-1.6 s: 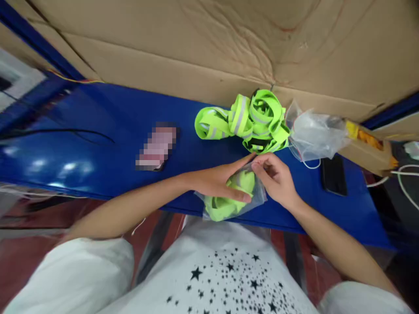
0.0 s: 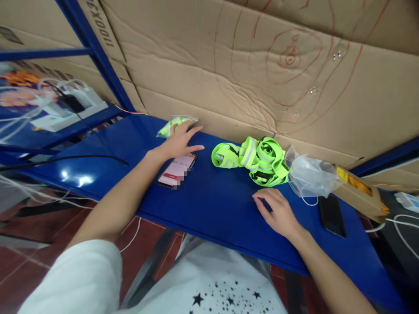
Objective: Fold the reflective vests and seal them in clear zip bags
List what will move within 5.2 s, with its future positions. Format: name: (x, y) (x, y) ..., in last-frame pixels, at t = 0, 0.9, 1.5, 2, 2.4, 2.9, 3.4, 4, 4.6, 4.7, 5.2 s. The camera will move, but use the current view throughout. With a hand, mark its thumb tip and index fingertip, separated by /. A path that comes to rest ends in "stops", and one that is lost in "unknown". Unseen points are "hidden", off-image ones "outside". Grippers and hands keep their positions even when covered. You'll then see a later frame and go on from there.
green reflective strap vest with black buckle: (270, 153) (270, 153) (270, 119) (258, 121) (261, 117) (256, 150) (274, 143) (261, 157) (271, 170) (273, 174) (285, 150)
left hand: (205, 147)/(202, 127) (262, 155)/(285, 134) (275, 98)/(267, 95) (241, 84)/(236, 67) (231, 88)/(230, 80) (249, 102)/(252, 93) unknown
right hand: (257, 201)/(254, 199) (251, 206)/(247, 206) (278, 156)/(301, 134) (273, 138)/(272, 130) (282, 126)/(287, 111) (271, 162)/(263, 144) (296, 129)/(291, 122) (298, 118)/(298, 120) (290, 151)/(292, 110) (277, 148)/(277, 116) (312, 125)/(314, 107)

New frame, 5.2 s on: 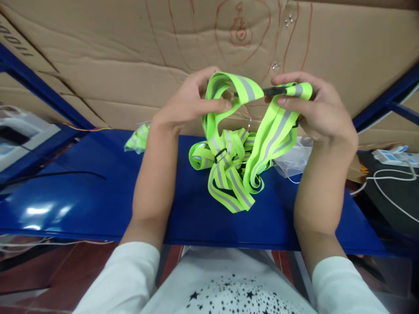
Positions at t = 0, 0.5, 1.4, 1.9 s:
green reflective strap vest with black buckle: (249, 140) (241, 108) (236, 149) (237, 150)
left hand: (234, 108)/(221, 96) (192, 85)/(192, 38) (246, 121)/(245, 129) (250, 133)/(255, 114)
right hand: (272, 105)/(272, 84) (293, 95)/(305, 43) (262, 127)/(252, 98) (245, 140)/(239, 105)

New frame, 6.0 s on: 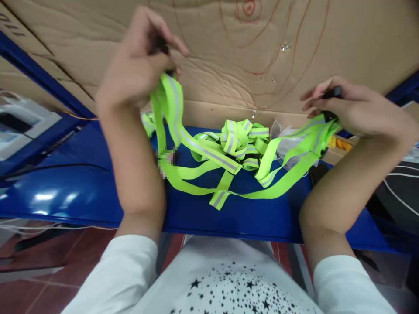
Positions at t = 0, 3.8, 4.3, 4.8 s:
green reflective strap vest with black buckle: (228, 170) (253, 134) (230, 151) (219, 144)
left hand: (185, 64)/(181, 40) (180, 123)/(184, 113) (149, 37)/(156, 37) unknown

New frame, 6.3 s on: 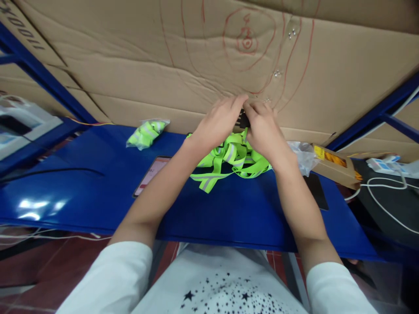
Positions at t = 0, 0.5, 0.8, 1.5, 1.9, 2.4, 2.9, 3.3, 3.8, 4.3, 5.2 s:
green reflective strap vest with black buckle: (229, 157) (231, 157) (242, 142) (241, 135) (232, 144) (240, 141) (250, 133) (244, 139) (250, 140) (242, 138) (250, 126)
left hand: (233, 117)/(247, 99) (235, 115)/(252, 90) (239, 109)/(239, 83) (254, 126)/(256, 94) (252, 114)/(249, 76) (254, 121)/(259, 123) (274, 122)/(267, 108) (264, 127)/(263, 109) (271, 129)/(271, 122) (257, 106)/(265, 113) (243, 110)/(260, 104)
right hand: (248, 123)/(237, 101) (245, 126)/(239, 89) (252, 127)/(255, 85) (266, 103)/(273, 72) (259, 131)/(241, 103) (276, 113)/(266, 96) (281, 86)/(270, 85) (266, 116)/(278, 58) (270, 113)/(263, 91) (261, 128)/(246, 85) (263, 106)/(259, 76)

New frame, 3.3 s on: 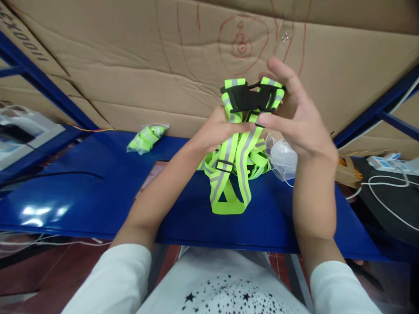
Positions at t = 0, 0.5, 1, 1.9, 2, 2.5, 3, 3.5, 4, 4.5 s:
green reflective strap vest with black buckle: (240, 141) (246, 142) (238, 140) (245, 128) (247, 129) (245, 136) (246, 146) (247, 153) (233, 203) (215, 165)
left hand: (260, 129)/(258, 111) (266, 131)/(267, 123) (252, 108)/(260, 115) (239, 113)/(255, 107) (253, 128)/(262, 118) (232, 93)/(253, 106) unknown
right hand: (260, 118)/(270, 62) (263, 115)/(256, 95) (256, 130)/(239, 90) (256, 109)/(252, 79) (267, 109)/(260, 78) (261, 111)/(252, 93) (262, 133)/(251, 101) (250, 139)/(254, 129) (246, 184)/(229, 175) (237, 212)/(225, 208)

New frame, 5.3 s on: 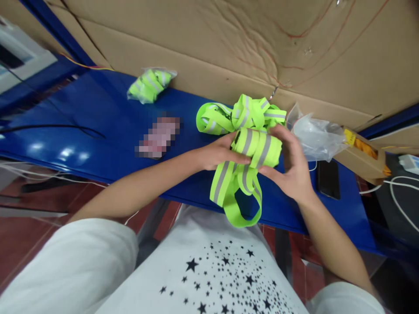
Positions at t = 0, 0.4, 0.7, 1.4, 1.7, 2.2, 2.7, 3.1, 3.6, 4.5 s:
green reflective strap vest with black buckle: (249, 164) (255, 165) (253, 152) (239, 136) (242, 141) (245, 144) (255, 169) (262, 164) (258, 170) (258, 168)
left hand: (255, 161)/(259, 140) (261, 166)/(262, 142) (260, 144)/(257, 137) (250, 124)/(249, 123) (253, 132)/(252, 130) (254, 136)/(251, 130) (263, 164)/(261, 142) (268, 176)/(268, 161) unknown
right hand: (257, 167)/(275, 130) (256, 163)/(265, 140) (262, 161)/(282, 133) (250, 163)/(249, 157) (252, 162)/(246, 156) (255, 166)/(243, 168) (256, 162)/(263, 139) (264, 153)/(273, 139) (261, 162)/(257, 150) (255, 179)/(252, 140)

